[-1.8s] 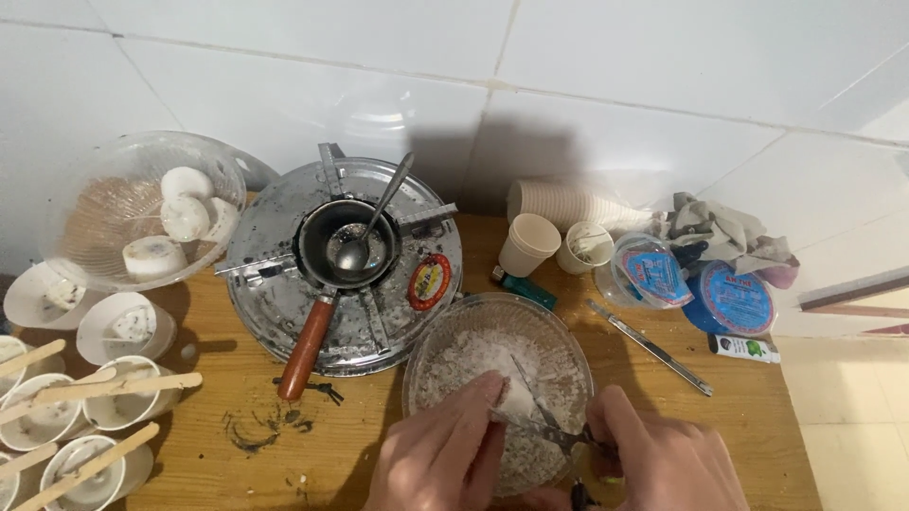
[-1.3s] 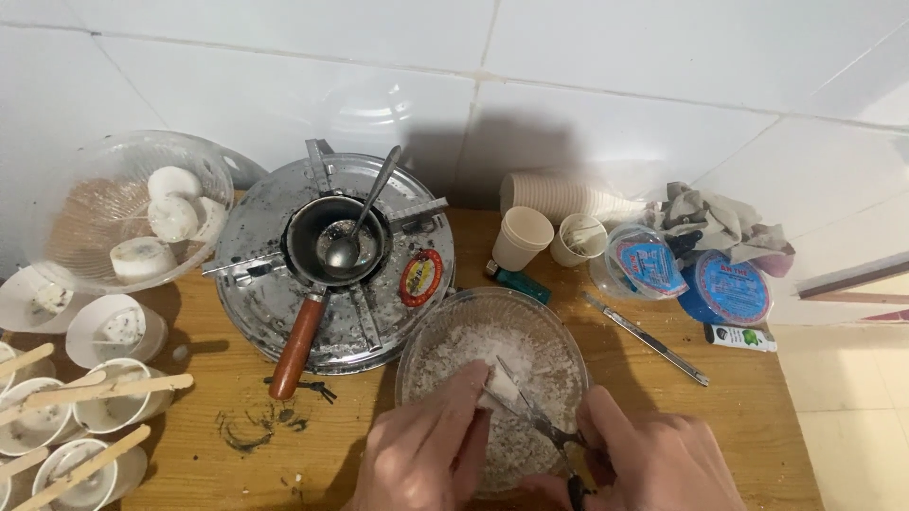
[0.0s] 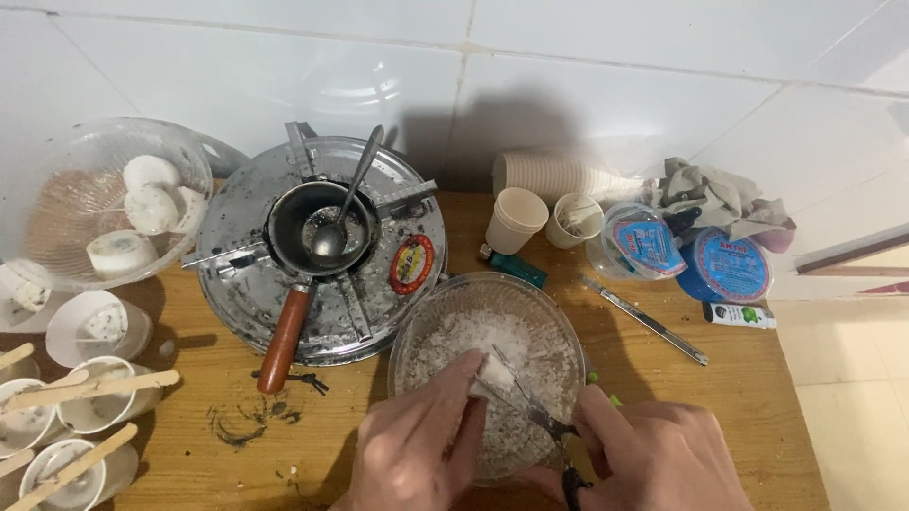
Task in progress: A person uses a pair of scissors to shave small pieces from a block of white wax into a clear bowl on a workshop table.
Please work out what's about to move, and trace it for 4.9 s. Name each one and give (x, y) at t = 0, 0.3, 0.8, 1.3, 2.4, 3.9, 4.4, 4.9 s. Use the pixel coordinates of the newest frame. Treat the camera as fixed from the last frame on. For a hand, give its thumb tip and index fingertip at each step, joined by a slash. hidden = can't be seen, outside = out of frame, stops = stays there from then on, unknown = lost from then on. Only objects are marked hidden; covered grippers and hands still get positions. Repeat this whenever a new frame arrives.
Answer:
white wax block: (494, 378) (489, 376) (513, 394) (508, 392) (496, 382) stops
left hand: (483, 397)/(472, 358) (484, 393)/(473, 352) (492, 411)/(498, 370) (496, 408)/(492, 371) (485, 401)/(477, 361) stops
right hand: (524, 475)/(599, 445) (538, 464)/(600, 440) (519, 482)/(602, 446) (518, 481)/(601, 440) (526, 462)/(592, 426) (525, 475)/(610, 453) (532, 458)/(605, 453) (535, 451)/(604, 453)

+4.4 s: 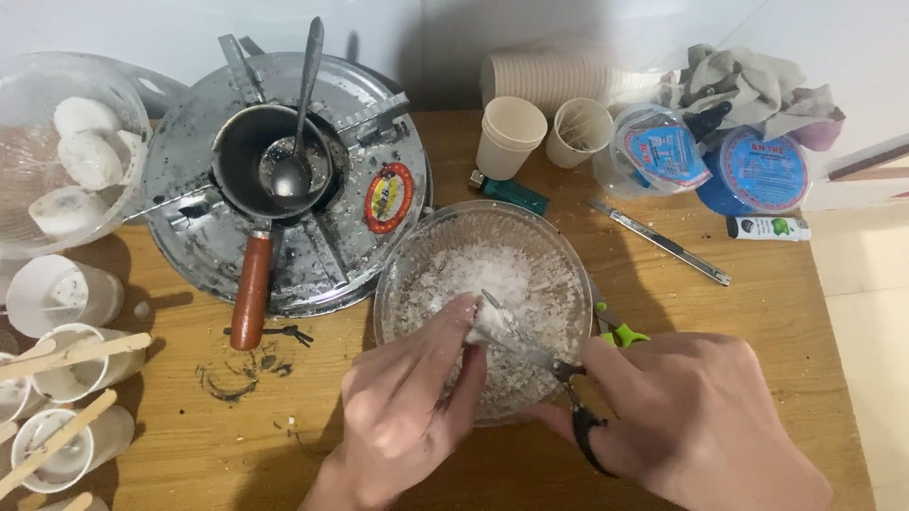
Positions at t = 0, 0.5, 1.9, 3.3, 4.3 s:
black-handled scissors: (555, 366) (554, 369) (547, 350) (562, 396) (552, 384)
white wax block: (490, 324) (491, 321) (478, 315) (501, 343) (479, 327)
right hand: (536, 397)/(615, 389) (539, 390)/(614, 389) (530, 375)/(627, 389) (517, 441)/(604, 429) (513, 420)/(603, 433)

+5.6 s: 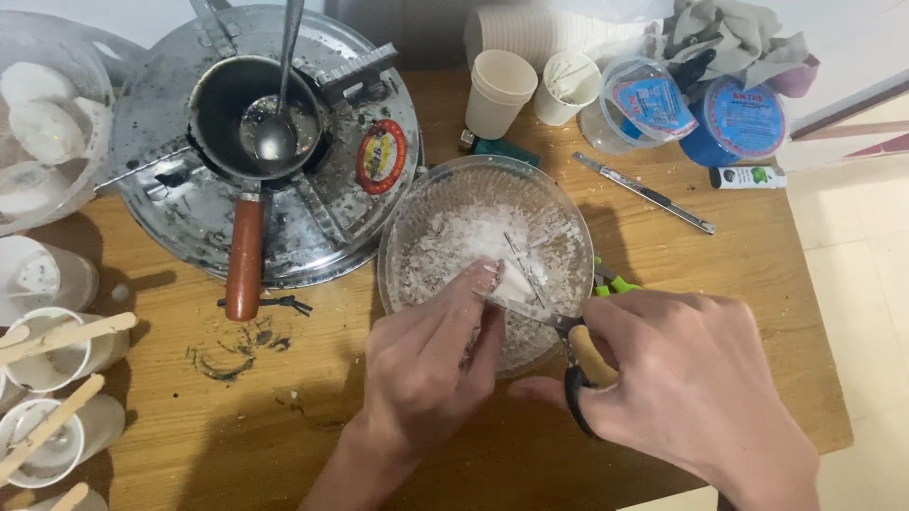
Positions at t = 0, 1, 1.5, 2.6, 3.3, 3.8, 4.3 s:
black-handled scissors: (558, 324) (571, 329) (571, 336) (560, 329) (548, 343) (534, 356) (570, 327)
white wax block: (507, 287) (515, 288) (502, 285) (504, 285) (490, 281) (485, 275) (504, 284)
left hand: (491, 303)/(488, 269) (489, 308)/(492, 275) (483, 303)/(476, 266) (484, 305)/(481, 274) (483, 289)/(476, 267) (476, 279)/(471, 267) (479, 302)/(485, 264)
right hand: (523, 377)/(616, 354) (527, 380)/(633, 365) (540, 367)/(640, 376) (531, 351)/(631, 375) (511, 376)/(613, 401) (496, 386)/(591, 423) (539, 344)/(644, 368)

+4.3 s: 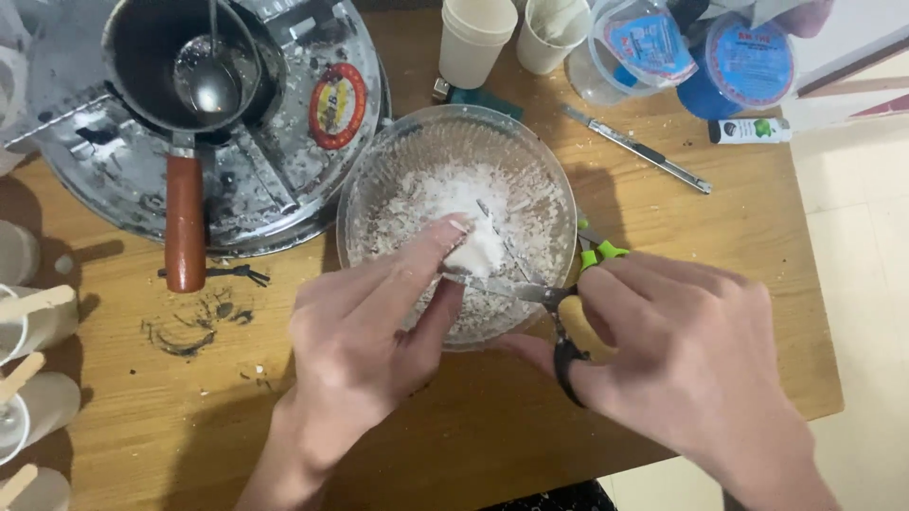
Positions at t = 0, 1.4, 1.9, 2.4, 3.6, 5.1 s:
black-handled scissors: (548, 297) (511, 318) (537, 294) (522, 295) (551, 293) (566, 304)
white wax block: (474, 251) (467, 249) (475, 251) (469, 254) (489, 279) (492, 279)
left hand: (449, 271)/(450, 228) (452, 260)/(451, 240) (468, 274)/(457, 231) (456, 268)/(451, 247) (450, 299)/(476, 254) (457, 293)/(470, 254)
right hand: (515, 316)/(626, 340) (477, 348)/(559, 391) (494, 329)/(614, 348) (487, 324)/(582, 353) (509, 327)/(637, 323) (547, 324)/(666, 339)

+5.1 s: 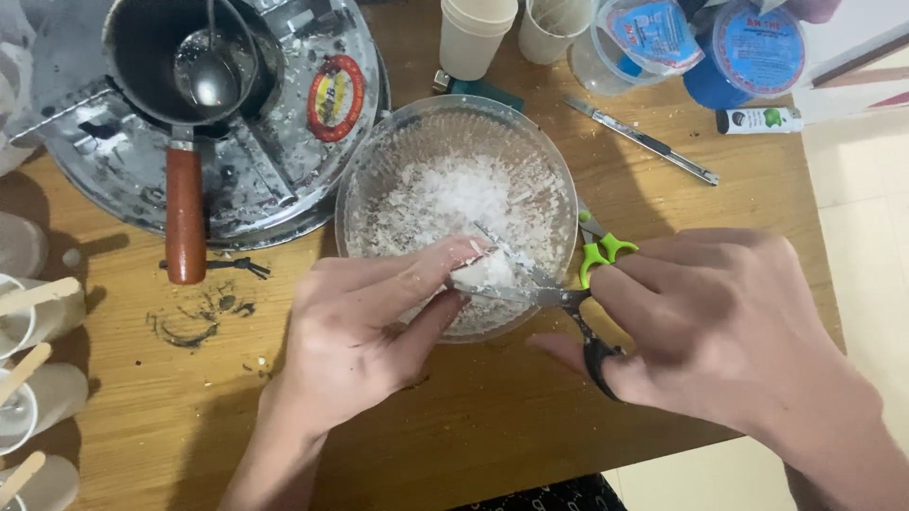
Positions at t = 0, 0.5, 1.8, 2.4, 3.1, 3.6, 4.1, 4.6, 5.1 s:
black-handled scissors: (562, 298) (560, 286) (517, 295) (554, 272) (515, 284) (584, 244) (588, 197) (546, 277) (581, 270)
white wax block: (486, 273) (473, 259) (459, 232) (464, 238) (450, 234) (462, 242) (482, 246) (455, 225) (469, 264)
left hand: (452, 287)/(462, 247) (451, 282)/(453, 234) (443, 252)/(439, 218) (453, 273)/(446, 217) (449, 255)/(434, 215) (477, 276)/(468, 236) (468, 275)/(464, 220) (435, 256)/(427, 220) (450, 277)/(458, 237)
right hand: (543, 319)/(664, 334) (529, 304)/(652, 326) (484, 323)/(580, 357) (512, 322)/(644, 318) (489, 295)/(580, 340) (529, 305)/(634, 325) (516, 264)/(604, 269) (487, 348)/(596, 333) (538, 322)/(650, 294)

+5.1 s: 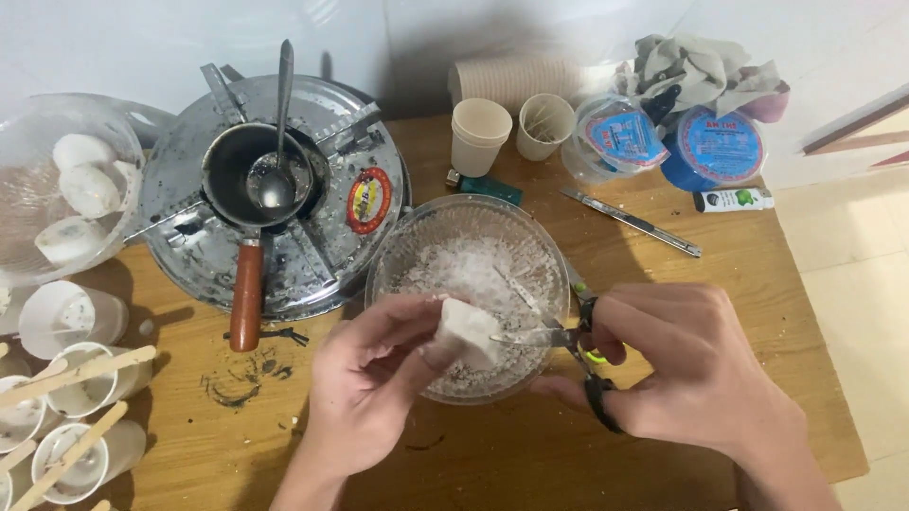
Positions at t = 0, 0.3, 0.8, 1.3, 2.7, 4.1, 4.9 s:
black-handled scissors: (560, 338) (542, 341) (523, 363) (511, 361) (509, 378) (511, 388) (549, 361)
white wax block: (467, 334) (450, 317) (439, 321) (459, 329) (451, 350) (463, 353) (452, 338)
left hand: (453, 344)/(459, 312) (421, 302)/(463, 304) (398, 265)/(459, 302) (392, 282)/(488, 302) (407, 310)/(426, 363) (404, 326)/(464, 367) (404, 294)/(474, 337)
right hand: (527, 382)/(615, 358) (528, 347)/(618, 375) (519, 363)/(586, 390) (496, 377)/(566, 391) (466, 422)/(569, 407) (491, 410)/(569, 419) (499, 416)/(602, 410)

